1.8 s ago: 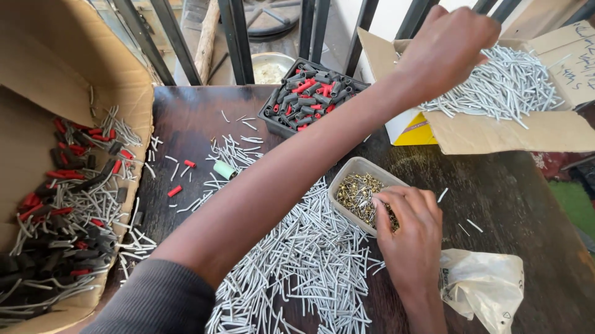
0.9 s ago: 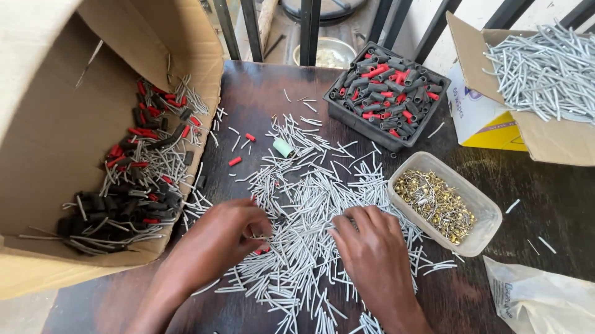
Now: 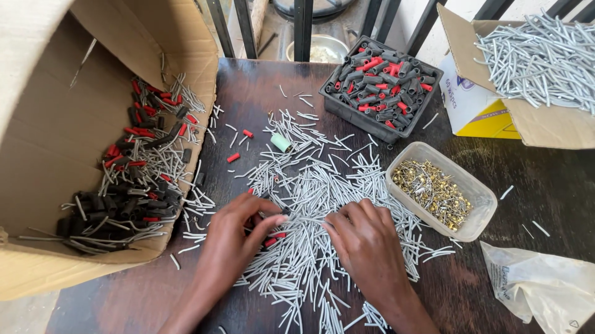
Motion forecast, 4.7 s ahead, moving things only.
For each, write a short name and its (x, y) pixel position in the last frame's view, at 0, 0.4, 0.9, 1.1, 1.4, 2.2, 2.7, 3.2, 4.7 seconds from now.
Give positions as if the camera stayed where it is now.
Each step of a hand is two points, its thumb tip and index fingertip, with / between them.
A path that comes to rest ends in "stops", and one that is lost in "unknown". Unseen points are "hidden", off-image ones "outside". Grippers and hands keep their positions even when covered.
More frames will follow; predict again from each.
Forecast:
black rubber sleeve: hidden (263, 201) (319, 205) (324, 202) (330, 202) (337, 199) stops
red rubber sleeve: (278, 236) (278, 236) hidden hidden hidden (287, 231) (346, 136) (383, 59) hidden
short grey wire piece: hidden hidden (345, 212) (347, 209) (350, 204) (446, 175) (516, 155) hidden hidden
left hand: (282, 216)/(279, 216) (273, 205)/(268, 196) (329, 212)/(320, 203) (331, 210)/(331, 199) (322, 207)/(329, 199) (288, 233)/(288, 229) (351, 142)/(342, 138) (396, 60)/(389, 48) (291, 252)/(280, 245)
right hand: (327, 226)/(327, 216) (344, 215)/(347, 207) (350, 218)/(351, 208) (361, 211)/(364, 201) (360, 210)/(362, 205) (359, 216)/(359, 208) (533, 171)/(538, 169) (590, 65)/outside (357, 217)/(355, 205)

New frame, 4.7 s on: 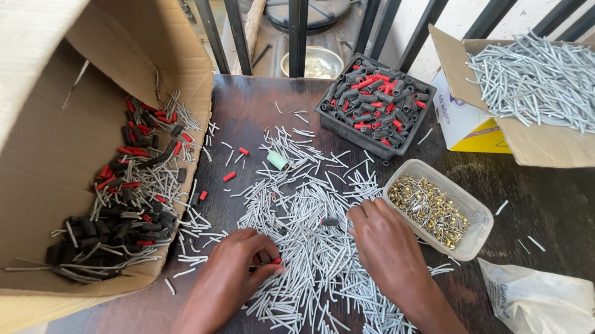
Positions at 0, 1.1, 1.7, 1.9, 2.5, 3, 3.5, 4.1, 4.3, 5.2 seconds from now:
left hand: (287, 272)/(276, 264) (359, 153)/(356, 155) (393, 80)/(398, 73) (381, 94)/(385, 84) (326, 199)/(321, 179) (326, 231)/(323, 218) (333, 201)/(337, 198) (383, 103)/(374, 96) (384, 74)/(383, 71) (324, 213)/(313, 207)
right hand: (353, 233)/(350, 221) (374, 251)/(376, 246) (590, 90)/(592, 90) (579, 66)/(580, 63) (367, 186)/(360, 180) (345, 242)/(343, 232) (338, 238)/(334, 236) (514, 139)/(513, 136) (577, 86)/(578, 90) (356, 198)/(349, 191)

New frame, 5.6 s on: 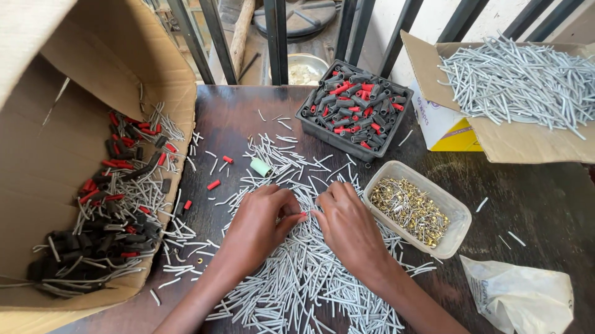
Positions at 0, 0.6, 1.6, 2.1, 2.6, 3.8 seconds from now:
red rubber sleeve: (302, 218) (310, 193) (368, 87) hidden hidden hidden
left hand: (306, 216)/(295, 215) (313, 193)/(305, 195) (367, 94)/(361, 87) (341, 109)/(337, 91) (300, 157)/(290, 142) (283, 211)/(277, 209)
right hand: (312, 212)/(318, 205) (323, 217)/(322, 213) (499, 122)/(499, 112) (516, 76)/(519, 75) (420, 150)/(412, 153) (323, 239)/(313, 218)

